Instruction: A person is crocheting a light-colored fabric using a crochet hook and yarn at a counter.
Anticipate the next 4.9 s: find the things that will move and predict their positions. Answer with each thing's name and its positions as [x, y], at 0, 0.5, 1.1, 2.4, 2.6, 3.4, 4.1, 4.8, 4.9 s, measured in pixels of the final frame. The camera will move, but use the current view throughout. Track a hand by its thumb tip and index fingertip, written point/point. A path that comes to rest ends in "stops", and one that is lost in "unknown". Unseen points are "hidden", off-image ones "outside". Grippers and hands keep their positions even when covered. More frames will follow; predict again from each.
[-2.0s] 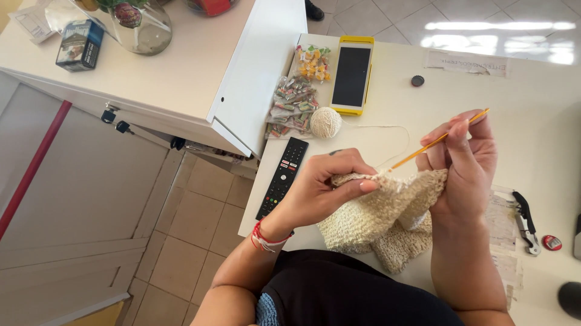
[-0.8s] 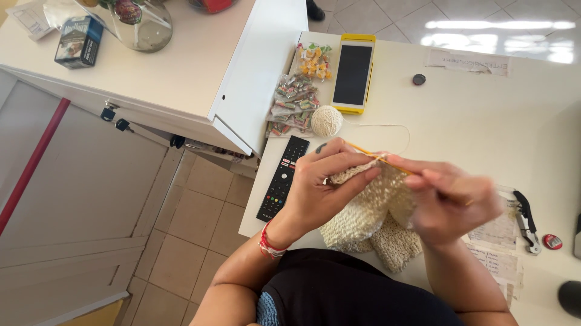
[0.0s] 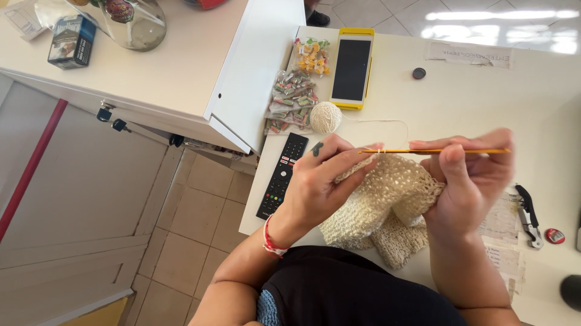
orange crochet hook: [436, 151] [407, 171] [445, 147] [426, 209] [400, 213] [434, 170] [440, 180] [457, 155] [459, 154]
cream crocheted fabric: [381, 205] [373, 209] [382, 217] [368, 211] [366, 213] [380, 217] [383, 215] [386, 224] [388, 224]
left hand: [371, 166]/[377, 144] [368, 161]/[373, 140] [372, 190]/[380, 191] [355, 162]/[357, 161] [355, 162]/[361, 160] [377, 178]/[380, 165] [371, 165]/[371, 143] [385, 197]/[398, 185] [384, 201]/[387, 196]
right hand: [454, 149]/[467, 155] [417, 170]/[417, 171] [469, 131]/[464, 132] [426, 216]/[430, 206] [395, 212]/[412, 216] [452, 173]/[466, 168] [459, 185]/[466, 166] [484, 146]/[475, 148] [487, 142]/[476, 145]

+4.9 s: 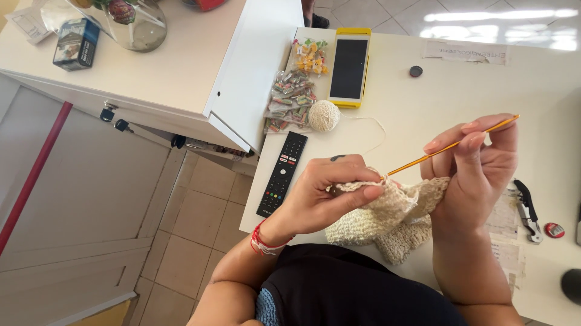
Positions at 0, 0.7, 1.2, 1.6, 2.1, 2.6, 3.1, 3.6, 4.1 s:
orange crochet hook: [451, 146] [420, 147] [449, 180] [402, 164] [458, 141] [413, 179] [454, 151] [433, 137] [418, 125]
cream crocheted fabric: [383, 216] [378, 209] [374, 211] [367, 212] [383, 208] [372, 208] [383, 217] [379, 212] [370, 204]
left hand: [378, 192]/[382, 188] [375, 182]/[372, 169] [375, 169]/[367, 164] [371, 161]/[369, 151] [373, 162]/[385, 143] [369, 154]/[362, 136] [384, 184]/[386, 176] [377, 177]/[382, 172] [365, 155]/[367, 141]
right hand: [478, 133]/[467, 137] [445, 133]/[450, 147] [461, 181]/[486, 178] [408, 162]/[405, 160] [488, 127]/[483, 137] [413, 184]/[432, 186] [483, 143]/[477, 148] [455, 120]/[452, 131] [411, 143]/[413, 132]

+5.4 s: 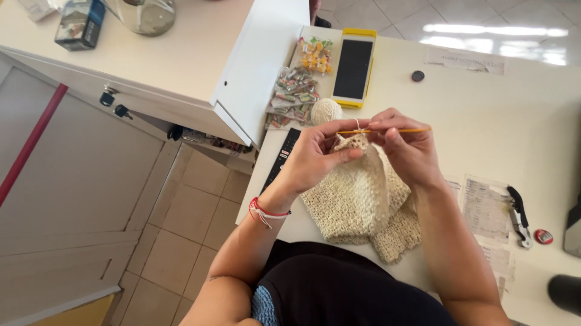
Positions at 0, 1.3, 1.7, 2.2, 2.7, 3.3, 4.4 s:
orange crochet hook: [383, 131] [418, 143] [403, 147] [419, 138] [424, 153] [444, 130] [427, 150]
cream crocheted fabric: [357, 197] [359, 196] [363, 198] [369, 196] [374, 203] [372, 208] [369, 201]
left hand: [368, 155]/[367, 122] [354, 143]/[354, 141] [362, 150]/[374, 144] [365, 149]/[367, 140] [377, 161]/[383, 152] [377, 162]/[385, 165] [366, 153]/[370, 155]
right hand: [389, 128]/[373, 124] [411, 138]/[431, 142] [396, 146]/[414, 151] [426, 130]/[439, 136] [419, 149]/[439, 154] [457, 122]/[459, 116] [425, 145]/[445, 155]

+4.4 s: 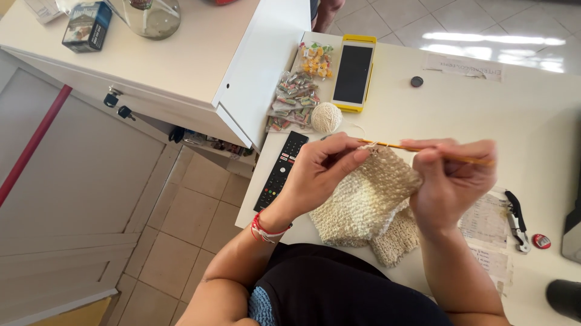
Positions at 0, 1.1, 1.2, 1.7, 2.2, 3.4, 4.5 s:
orange crochet hook: [425, 151] [440, 146] [447, 143] [435, 137] [431, 184] [434, 149] [439, 138]
cream crocheted fabric: [368, 201] [377, 208] [378, 211] [377, 204] [371, 201] [376, 202] [379, 207]
left hand: [364, 154]/[369, 156] [380, 172]/[383, 175] [380, 177]/[386, 181] [373, 162]/[385, 158] [363, 152]/[372, 145] [384, 155]/[387, 139] [382, 174]/[390, 176]
right hand: [423, 146]/[442, 156] [454, 144]/[454, 142] [461, 137]/[459, 136] [447, 127]/[446, 139] [425, 179]/[447, 187] [450, 145]/[457, 155] [457, 122]/[448, 134]

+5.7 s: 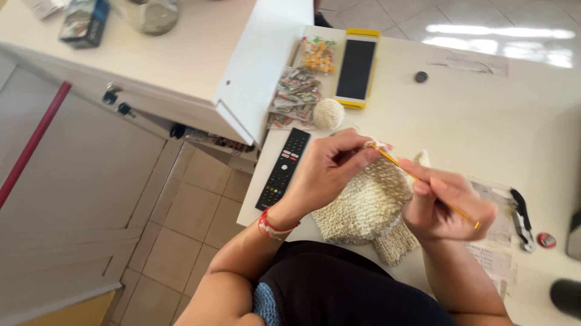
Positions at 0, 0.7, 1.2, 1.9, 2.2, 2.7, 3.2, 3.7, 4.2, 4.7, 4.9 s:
orange crochet hook: [425, 184] [400, 187] [460, 158] [450, 158] [458, 171] [449, 173] [473, 153] [450, 150] [420, 196] [466, 147] [462, 145]
cream crocheted fabric: [366, 204] [379, 214] [389, 202] [393, 210] [395, 210] [392, 214] [394, 218] [396, 214] [388, 210] stops
left hand: [378, 153]/[387, 146] [394, 159]/[389, 159] [395, 162]/[380, 179] [404, 178]/[408, 171] [403, 166]/[412, 145] [408, 178]/[408, 172] [404, 198]/[408, 198] [404, 188]/[406, 189] [392, 153]/[384, 159] [397, 176]/[392, 187] [393, 184]/[409, 187]
right hand: [424, 183]/[433, 180] [393, 192]/[402, 192] [480, 155]/[486, 158] [467, 148]/[470, 156] [478, 166]/[489, 180] [459, 167]/[434, 169] [494, 144]/[487, 145] [471, 135]/[463, 145] [416, 194]/[434, 197] [487, 137]/[481, 146] [481, 132]/[476, 137]

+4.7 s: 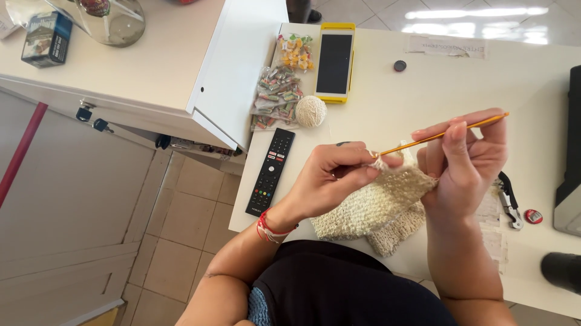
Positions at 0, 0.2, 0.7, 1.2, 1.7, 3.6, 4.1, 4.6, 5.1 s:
orange crochet hook: [441, 135] [438, 133] [416, 129] [395, 136] [365, 156] hidden hidden hidden [466, 90]
cream crocheted fabric: [377, 204] [373, 205] [374, 204] [362, 203] [337, 219] [535, 278] [436, 232] [412, 180] [387, 170]
left hand: [377, 170]/[374, 181] [373, 178]/[389, 179] [378, 158]/[370, 165] [368, 153]/[363, 153] [354, 164]/[366, 158] [393, 213]/[405, 197] [328, 123]/[317, 132] [308, 82]/[285, 100] [358, 160]/[357, 174]
right hand: [460, 123]/[456, 132] [455, 119]/[451, 123] [432, 115]/[438, 123] [400, 131]/[406, 135] [379, 171]/[370, 154] unknown

